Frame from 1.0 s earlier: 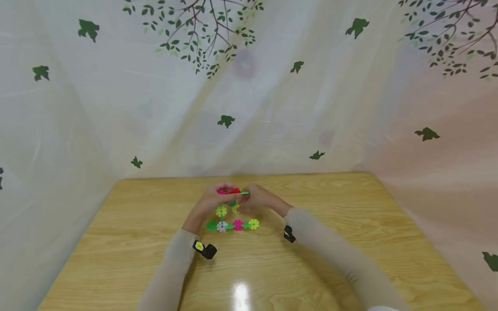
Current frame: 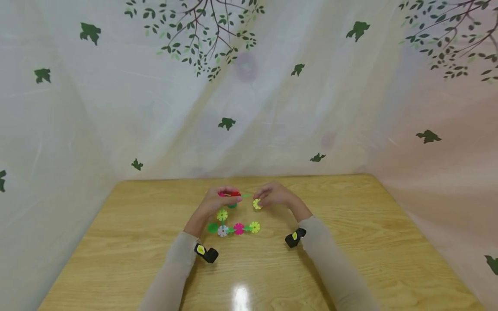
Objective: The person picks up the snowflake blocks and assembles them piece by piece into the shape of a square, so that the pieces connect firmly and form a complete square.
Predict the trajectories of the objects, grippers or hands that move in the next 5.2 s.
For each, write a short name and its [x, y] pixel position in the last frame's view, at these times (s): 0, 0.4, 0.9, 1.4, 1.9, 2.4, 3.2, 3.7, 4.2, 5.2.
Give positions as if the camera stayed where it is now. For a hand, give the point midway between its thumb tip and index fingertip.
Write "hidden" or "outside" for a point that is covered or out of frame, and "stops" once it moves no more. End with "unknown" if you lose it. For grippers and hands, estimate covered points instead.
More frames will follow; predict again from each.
multicolored snowflake block assembly: [223, 215] [222, 215] [222, 212] [224, 214] [227, 216] [225, 216] [220, 212] [217, 210] [220, 212] [234, 217]
yellow snowflake block: [257, 204] [255, 192] [251, 193] [252, 194] [255, 195] [252, 196] [247, 191] [244, 188] [247, 190] [244, 184]
dark green snowflake block: [233, 206] [233, 206] [233, 206] [233, 206] [233, 206] [233, 206] [233, 206] [233, 206] [241, 207] [253, 187]
right hand: [257, 202] [256, 190] [253, 191] [254, 192] [257, 193] [254, 194] [248, 199] [236, 205] [243, 208] [253, 190]

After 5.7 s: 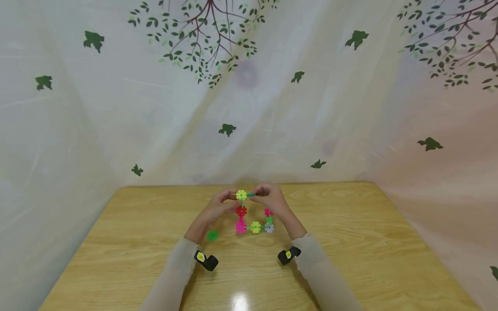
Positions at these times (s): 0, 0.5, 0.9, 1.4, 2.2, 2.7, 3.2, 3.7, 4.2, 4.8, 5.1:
multicolored snowflake block assembly: [256, 227] [255, 228] [253, 228] [254, 231] [253, 232] [253, 231] [250, 226] [247, 210] [251, 219] stops
yellow snowflake block: [241, 195] [240, 198] [239, 198] [240, 200] [239, 200] [238, 199] [234, 195] stops
dark green snowflake block: [251, 194] [249, 198] [248, 198] [247, 199] [247, 200] [245, 199] [241, 195] stops
bright green snowflake block: [212, 236] [212, 236] [212, 236] [212, 236] [212, 236] [212, 236] [212, 236] [212, 236] [213, 235] [229, 245] [232, 249]
left hand: [242, 198] [239, 198] [238, 199] [239, 200] [239, 200] [238, 201] [233, 196] stops
right hand: [251, 196] [250, 198] [248, 198] [246, 200] [246, 201] [244, 200] [245, 194] [224, 227] [216, 240] [229, 246] [232, 250]

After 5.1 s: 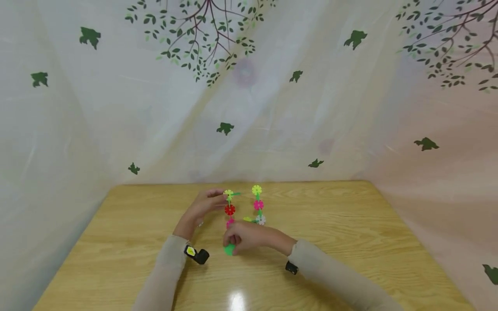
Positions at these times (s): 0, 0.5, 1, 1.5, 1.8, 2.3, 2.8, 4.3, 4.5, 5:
multicolored snowflake block assembly: [247, 219] [246, 216] [247, 223] [247, 223] [248, 224] [249, 223] [251, 223] [240, 231] [232, 233] [209, 236]
yellow snowflake block: [229, 194] [229, 194] [232, 193] [232, 194] [232, 194] [232, 194] [233, 196] [227, 197] [219, 198] [197, 199]
dark green snowflake block: [237, 194] [237, 193] [239, 192] [240, 194] [240, 194] [239, 194] [241, 196] [234, 197] [227, 199] [205, 201]
bright green snowflake block: [230, 250] [239, 244] [249, 194] [249, 193] [247, 194] [246, 193] [247, 195] [241, 197] [235, 199] [214, 201]
left hand: [228, 196] [229, 194] [230, 194] [232, 194] [235, 195] [237, 195] [239, 197] [232, 196] [225, 198] [204, 200]
right hand: [230, 251] [239, 245] [250, 192] [250, 191] [248, 193] [249, 191] [249, 192] [242, 195] [239, 196] [231, 201]

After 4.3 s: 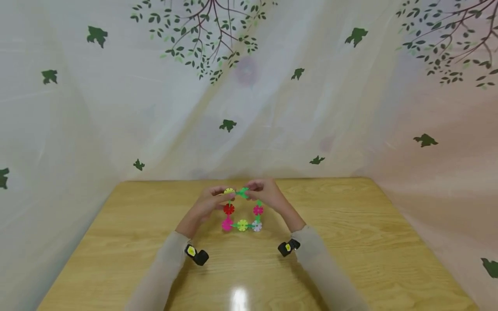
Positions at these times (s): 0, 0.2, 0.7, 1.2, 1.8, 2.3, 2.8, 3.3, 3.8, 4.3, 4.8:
multicolored snowflake block assembly: [243, 225] [235, 228] [213, 231] [207, 231] [208, 229] [209, 227] [216, 229] [224, 231] [229, 229] [246, 221] [247, 222]
yellow snowflake block: [230, 193] [222, 194] [200, 195] [190, 199] [189, 202] [191, 201] [197, 201] [207, 203] [221, 192] [229, 189] [230, 192]
dark green snowflake block: [237, 193] [230, 195] [209, 197] [199, 200] [197, 202] [198, 200] [203, 200] [214, 202] [229, 195] [238, 190] [238, 190]
bright green snowflake block: [244, 193] [237, 195] [217, 197] [206, 199] [202, 200] [204, 198] [209, 197] [219, 199] [236, 195] [245, 188] [246, 190]
white snowflake block: hidden [202, 217] [202, 217] [202, 217] [199, 216] [202, 220] [209, 219] [223, 217] [247, 195] [256, 188] [256, 189]
left hand: [235, 192] [228, 194] [207, 196] [197, 199] [195, 201] [196, 198] [201, 198] [216, 198] [230, 191] [241, 186] [243, 190]
right hand: [245, 191] [242, 192] [234, 196] [208, 213] [200, 218] [204, 220] [210, 220] [223, 215] [248, 194] [258, 187] [256, 189]

